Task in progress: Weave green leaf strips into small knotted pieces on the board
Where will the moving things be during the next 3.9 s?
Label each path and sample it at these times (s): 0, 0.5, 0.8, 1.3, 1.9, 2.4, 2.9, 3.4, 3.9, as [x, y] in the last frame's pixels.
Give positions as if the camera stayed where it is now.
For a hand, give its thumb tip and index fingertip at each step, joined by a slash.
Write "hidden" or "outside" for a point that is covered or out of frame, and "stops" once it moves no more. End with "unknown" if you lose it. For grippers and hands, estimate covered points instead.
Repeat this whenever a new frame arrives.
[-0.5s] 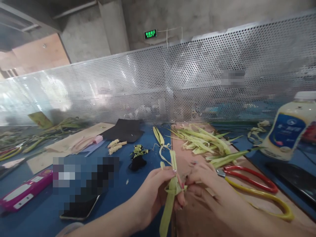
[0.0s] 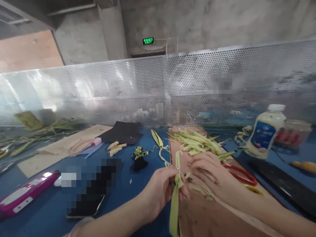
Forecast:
knotted green leaf strip piece: [178, 179] [176, 169] [177, 170] [173, 174] [172, 172] [183, 186] [182, 184] [185, 182] [185, 188]
left hand: [176, 168]/[184, 180] [174, 159]/[182, 164] [175, 159]/[185, 167] [171, 163]/[176, 170] [169, 161]/[179, 174] [186, 171]/[193, 193] [179, 171]/[183, 180] [167, 157]/[184, 167] [171, 162]/[181, 158]
right hand: [197, 171]/[194, 171] [182, 176]/[188, 187] [184, 182]/[191, 198] [186, 190]/[195, 205] [194, 189]/[203, 202] [199, 186]/[190, 181] [198, 190]/[194, 192] [195, 188]/[192, 192] [195, 192]/[195, 197]

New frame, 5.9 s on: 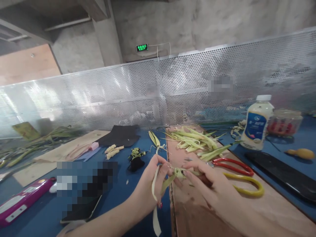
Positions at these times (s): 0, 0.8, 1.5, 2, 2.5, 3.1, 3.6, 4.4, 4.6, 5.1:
knotted green leaf strip piece: [178, 173] [180, 177] [182, 176] [181, 176] [182, 177] [182, 177] [184, 178] [181, 173] [180, 173] [178, 177]
left hand: [168, 162]/[167, 171] [177, 169]/[177, 177] [177, 169]/[174, 176] [173, 165]/[170, 173] [181, 174]/[173, 164] [181, 176]/[175, 162] [182, 178]/[176, 162] [179, 174]/[178, 169] [168, 164]/[175, 172] [170, 162]/[173, 176]
right hand: [188, 175]/[184, 174] [187, 173]/[179, 175] [190, 167]/[186, 172] [190, 167]/[186, 171] [192, 166]/[188, 171] [188, 179]/[177, 163] [184, 181]/[181, 184] [182, 174]/[179, 166] [184, 177]/[177, 169] [188, 182]/[174, 170]

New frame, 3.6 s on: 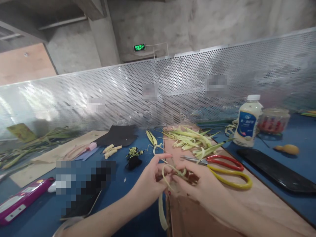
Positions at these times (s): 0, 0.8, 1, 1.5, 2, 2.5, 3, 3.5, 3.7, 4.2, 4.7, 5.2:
knotted green leaf strip piece: [178, 174] [175, 169] [174, 169] [173, 173] [172, 174] [172, 173] [174, 175] [176, 178] [176, 176] [172, 169] [174, 173] [175, 172]
left hand: [176, 174]/[171, 159] [173, 170]/[173, 166] [163, 161]/[170, 169] [165, 159]/[168, 172] [161, 157]/[164, 170] [160, 156]/[164, 169] [172, 165]/[170, 174] [176, 171]/[174, 178] [176, 172]/[173, 178] [170, 164]/[171, 168] [174, 168]/[171, 174] [176, 172]/[170, 161]
right hand: [178, 176]/[176, 179] [176, 170]/[174, 163] [178, 173]/[172, 166] [182, 177]/[169, 166] [179, 176]/[168, 166] [180, 177]/[169, 166] [180, 169]/[178, 171] [182, 169]/[179, 173] [182, 169]/[178, 172] [181, 168]/[177, 165] [176, 176]/[174, 173] [177, 174]/[176, 176]

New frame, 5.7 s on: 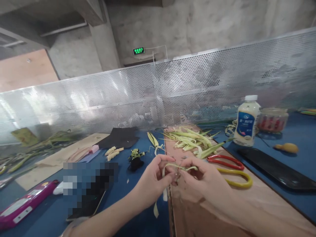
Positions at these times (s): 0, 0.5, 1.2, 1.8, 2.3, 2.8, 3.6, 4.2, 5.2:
left hand: [177, 174]/[174, 164] [172, 164]/[168, 169] [168, 162]/[167, 169] [177, 175]/[170, 169] [179, 173]/[174, 172] [174, 166]/[170, 175] [170, 165]/[169, 173] [171, 165]/[169, 174] [176, 170]/[172, 179]
right hand: [181, 172]/[178, 172] [180, 175]/[174, 169] [181, 175]/[175, 167] [181, 166]/[179, 171] [183, 164]/[181, 168] [184, 175]/[177, 163] [186, 176]/[178, 162] [185, 169]/[181, 170] [186, 171]/[180, 171]

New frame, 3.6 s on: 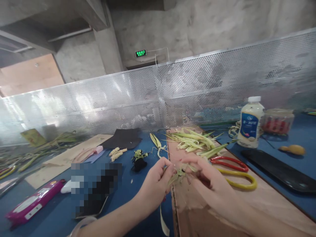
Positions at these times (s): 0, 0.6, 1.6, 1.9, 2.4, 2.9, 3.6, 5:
knotted green leaf strip piece: [179, 172] [180, 174] [183, 176] [183, 178] [183, 176] [185, 173] [183, 169] [182, 169]
left hand: [173, 165]/[172, 174] [174, 166]/[173, 175] [180, 171]/[176, 180] [181, 170]/[176, 179] [178, 166]/[177, 177] [178, 172]/[176, 180] [179, 172]/[181, 171] [180, 171]/[175, 171]
right hand: [189, 176]/[181, 163] [189, 170]/[184, 170] [189, 172]/[183, 171] [190, 175]/[185, 174] [191, 173]/[185, 172] [186, 174]/[188, 158] [187, 167]/[184, 148] [184, 173]/[180, 154]

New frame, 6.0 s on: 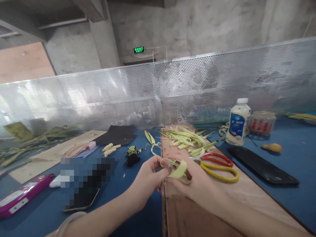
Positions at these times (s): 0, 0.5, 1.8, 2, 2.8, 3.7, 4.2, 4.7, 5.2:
left hand: [171, 169]/[165, 169] [166, 177]/[166, 170] [175, 168]/[174, 159] [174, 167]/[172, 165] [171, 164]/[166, 166] [167, 162]/[161, 164] [173, 169]/[167, 169] [176, 175]/[169, 175] [170, 166]/[164, 169]
right hand: [171, 178]/[167, 161] [174, 168]/[171, 170] [179, 163]/[175, 161] [177, 164]/[172, 162] [180, 163]/[185, 173] [172, 174]/[167, 155] [172, 164]/[178, 171] [171, 167]/[177, 172] [182, 162]/[181, 162]

